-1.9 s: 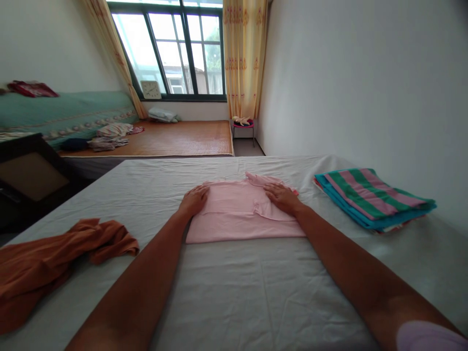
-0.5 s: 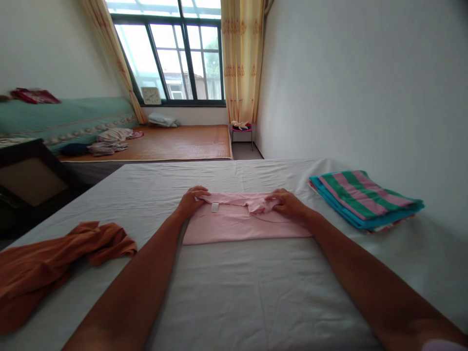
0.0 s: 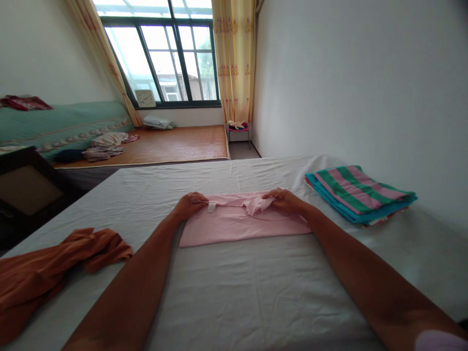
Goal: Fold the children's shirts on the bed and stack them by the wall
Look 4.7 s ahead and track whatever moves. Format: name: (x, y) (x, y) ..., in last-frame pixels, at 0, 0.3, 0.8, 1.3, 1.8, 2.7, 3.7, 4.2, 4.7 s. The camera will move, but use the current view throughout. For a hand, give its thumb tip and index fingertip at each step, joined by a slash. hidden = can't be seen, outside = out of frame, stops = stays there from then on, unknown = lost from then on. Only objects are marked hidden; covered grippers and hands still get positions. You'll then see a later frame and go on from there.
left hand: (206, 203)/(208, 202) (205, 206)/(207, 205) (204, 206)/(205, 204) (206, 195)/(207, 199) (227, 211)/(227, 200) (208, 203)/(208, 195) (206, 204)/(206, 196) (197, 207)/(193, 212) (198, 208)/(197, 200)
right hand: (273, 203)/(263, 198) (285, 205)/(273, 196) (286, 205)/(284, 206) (282, 189)/(279, 199) (262, 204)/(261, 193) (277, 196)/(281, 188) (269, 201)/(267, 193) (271, 201)/(269, 193) (278, 196)/(275, 192)

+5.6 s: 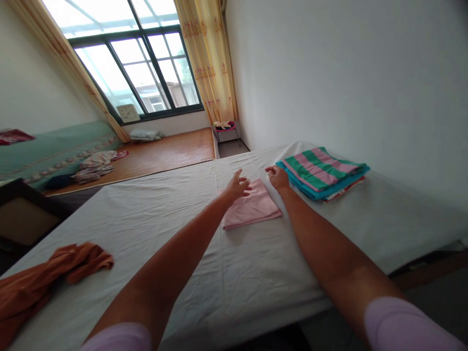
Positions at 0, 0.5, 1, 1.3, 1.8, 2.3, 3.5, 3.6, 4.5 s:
pink children's shirt: (252, 206) (247, 204) (247, 206) (249, 207) (248, 205) (216, 215) (227, 212) stops
left hand: (251, 181)/(243, 169) (237, 224)/(241, 210) (230, 224)/(235, 211) (225, 211)/(227, 197) (230, 213)/(230, 196) (199, 208)/(204, 197) (212, 215)/(214, 203) stops
right hand: (273, 171)/(267, 170) (229, 204)/(223, 201) (251, 189)/(252, 182) (252, 188)/(251, 181) (249, 190)/(247, 185) (217, 204)/(209, 193) (232, 201)/(234, 190) (234, 200)/(238, 188) (225, 201)/(229, 200)

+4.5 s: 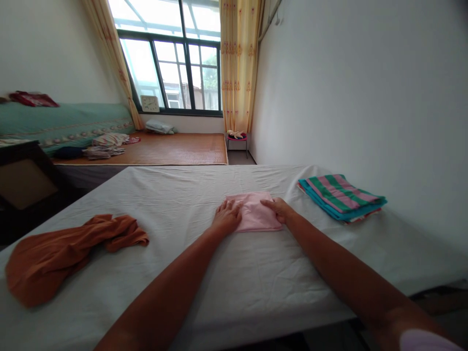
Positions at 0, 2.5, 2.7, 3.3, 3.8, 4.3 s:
pink children's shirt: (254, 213) (342, 193) stops
orange cartoon-print T-shirt: (66, 251) hidden (99, 231) (229, 206) (227, 202) (224, 202)
right hand: (260, 202)/(260, 202) (253, 219)/(242, 213) (251, 219)/(241, 216) (270, 195)/(271, 185) (290, 185)/(280, 179) (262, 203)/(260, 200)

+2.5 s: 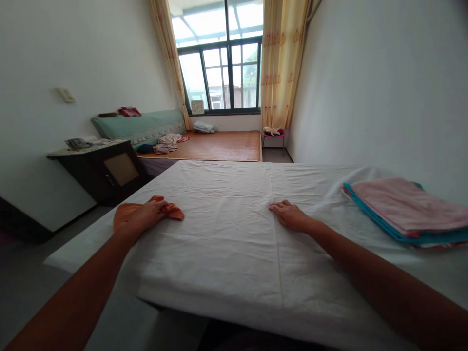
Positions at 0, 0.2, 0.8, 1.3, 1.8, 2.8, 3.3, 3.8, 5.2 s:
orange cartoon-print T-shirt: hidden (159, 205) (257, 200) (255, 195) (252, 195) (257, 216) (259, 217) (260, 218) (260, 213)
right hand: (279, 216)/(268, 209) (277, 216)/(267, 212) (301, 194)/(304, 184) (324, 186)/(313, 179) (291, 202)/(290, 198) (302, 197)/(299, 191) (307, 200)/(301, 198) (285, 188)/(289, 185) (309, 202)/(306, 200)

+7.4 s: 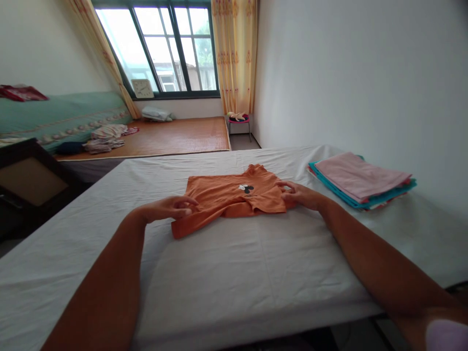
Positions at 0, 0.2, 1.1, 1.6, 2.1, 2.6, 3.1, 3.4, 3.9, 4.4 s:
left hand: (192, 214)/(200, 209) (190, 220)/(199, 209) (184, 216)/(193, 208) (183, 224)/(193, 216) (181, 224)/(194, 215) (181, 225)/(194, 213) (191, 200)/(201, 198) (233, 217)/(235, 203) (199, 201)/(200, 192) (217, 206)/(219, 197)
right hand: (281, 197)/(275, 187) (284, 201)/(274, 186) (291, 207)/(286, 205) (280, 194)/(276, 195) (276, 200)/(273, 201) (273, 207)/(268, 201) (266, 207)/(262, 207) (262, 208)/(260, 193) (269, 202)/(272, 189) (260, 211)/(255, 197)

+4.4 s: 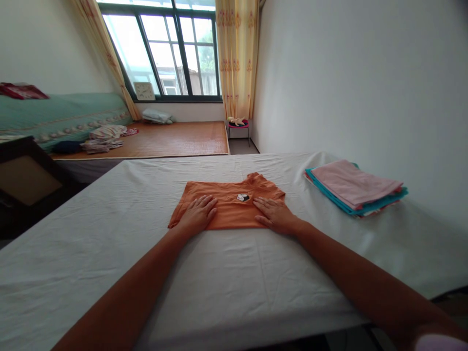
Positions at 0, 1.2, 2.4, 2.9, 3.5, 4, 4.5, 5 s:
left hand: (214, 209)/(216, 201) (213, 210)/(217, 202) (195, 194)/(201, 192) (188, 205)/(186, 208) (188, 199)/(191, 199) (173, 194)/(176, 193) (202, 206)/(205, 200) (216, 208)/(217, 198)
right hand: (257, 216)/(252, 201) (253, 183)/(256, 181) (272, 190)/(270, 188) (277, 184)/(277, 197) (275, 197)/(277, 194) (282, 184)/(280, 182) (261, 199)/(264, 203) (247, 210)/(243, 195)

